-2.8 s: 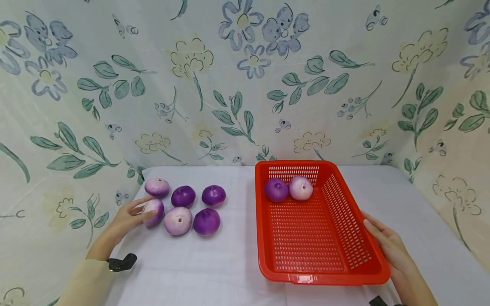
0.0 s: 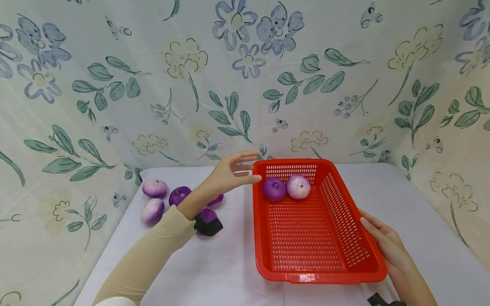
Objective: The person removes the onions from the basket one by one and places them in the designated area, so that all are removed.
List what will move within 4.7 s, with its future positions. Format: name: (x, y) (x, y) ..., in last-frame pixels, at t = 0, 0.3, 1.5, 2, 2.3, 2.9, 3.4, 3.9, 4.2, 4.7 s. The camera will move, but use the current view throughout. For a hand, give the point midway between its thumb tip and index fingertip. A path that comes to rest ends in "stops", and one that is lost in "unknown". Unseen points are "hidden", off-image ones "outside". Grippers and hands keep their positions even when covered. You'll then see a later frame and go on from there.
pale pink onion: (299, 187) (299, 187) (299, 187) (299, 187) (299, 188) (301, 190) (301, 190) (306, 187) (311, 186) (317, 186)
left hand: (264, 165) (282, 166) (310, 174) (310, 177) (307, 180) (309, 187) (311, 187) (316, 183) (320, 182) (323, 181)

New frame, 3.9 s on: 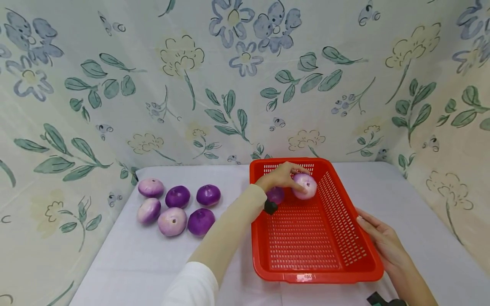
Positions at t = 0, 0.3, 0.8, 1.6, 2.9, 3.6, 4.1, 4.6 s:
pale pink onion: (304, 186) (309, 185) (314, 185) (283, 195) (209, 225) (182, 247) (179, 254) (178, 256)
left hand: (313, 182) (318, 181) (321, 180) (288, 188) (213, 220) (186, 242) (184, 249) (184, 252)

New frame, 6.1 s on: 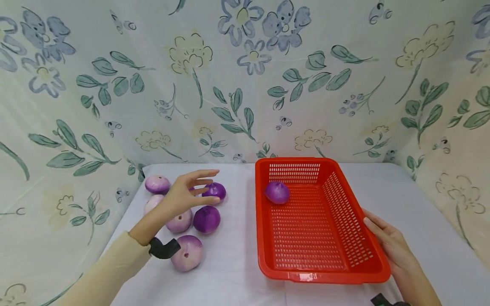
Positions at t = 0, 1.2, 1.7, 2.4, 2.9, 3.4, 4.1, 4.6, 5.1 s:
deep purple onion: (277, 192) (277, 192) (277, 192) (277, 192) (277, 192) (278, 192) (281, 195) (285, 193) (290, 187)
left hand: (221, 187) (272, 164) (291, 165) (298, 175) (296, 182) (293, 187) (295, 194) (298, 193) (303, 185)

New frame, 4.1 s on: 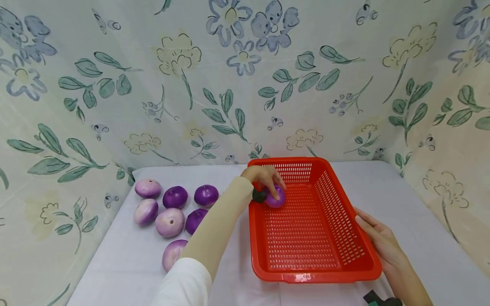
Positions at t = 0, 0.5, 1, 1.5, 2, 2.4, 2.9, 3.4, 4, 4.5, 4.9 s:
deep purple onion: (274, 196) (278, 194) (282, 187) (281, 187) (273, 187) (258, 188) (239, 199) (216, 206) (188, 219) (158, 229) (140, 232)
left hand: (287, 195) (291, 193) (295, 185) (293, 185) (283, 184) (269, 184) (249, 192) (224, 199) (194, 213) (164, 222) (143, 223)

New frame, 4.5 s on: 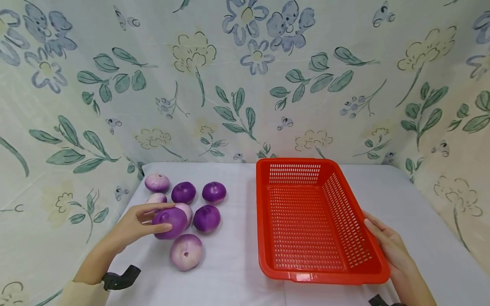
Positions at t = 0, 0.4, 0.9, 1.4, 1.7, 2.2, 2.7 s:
deep purple onion: (169, 223) (151, 225) (141, 230) (142, 238) (144, 240) (146, 240) (148, 237)
left hand: (174, 216) (154, 217) (144, 222) (147, 230) stops

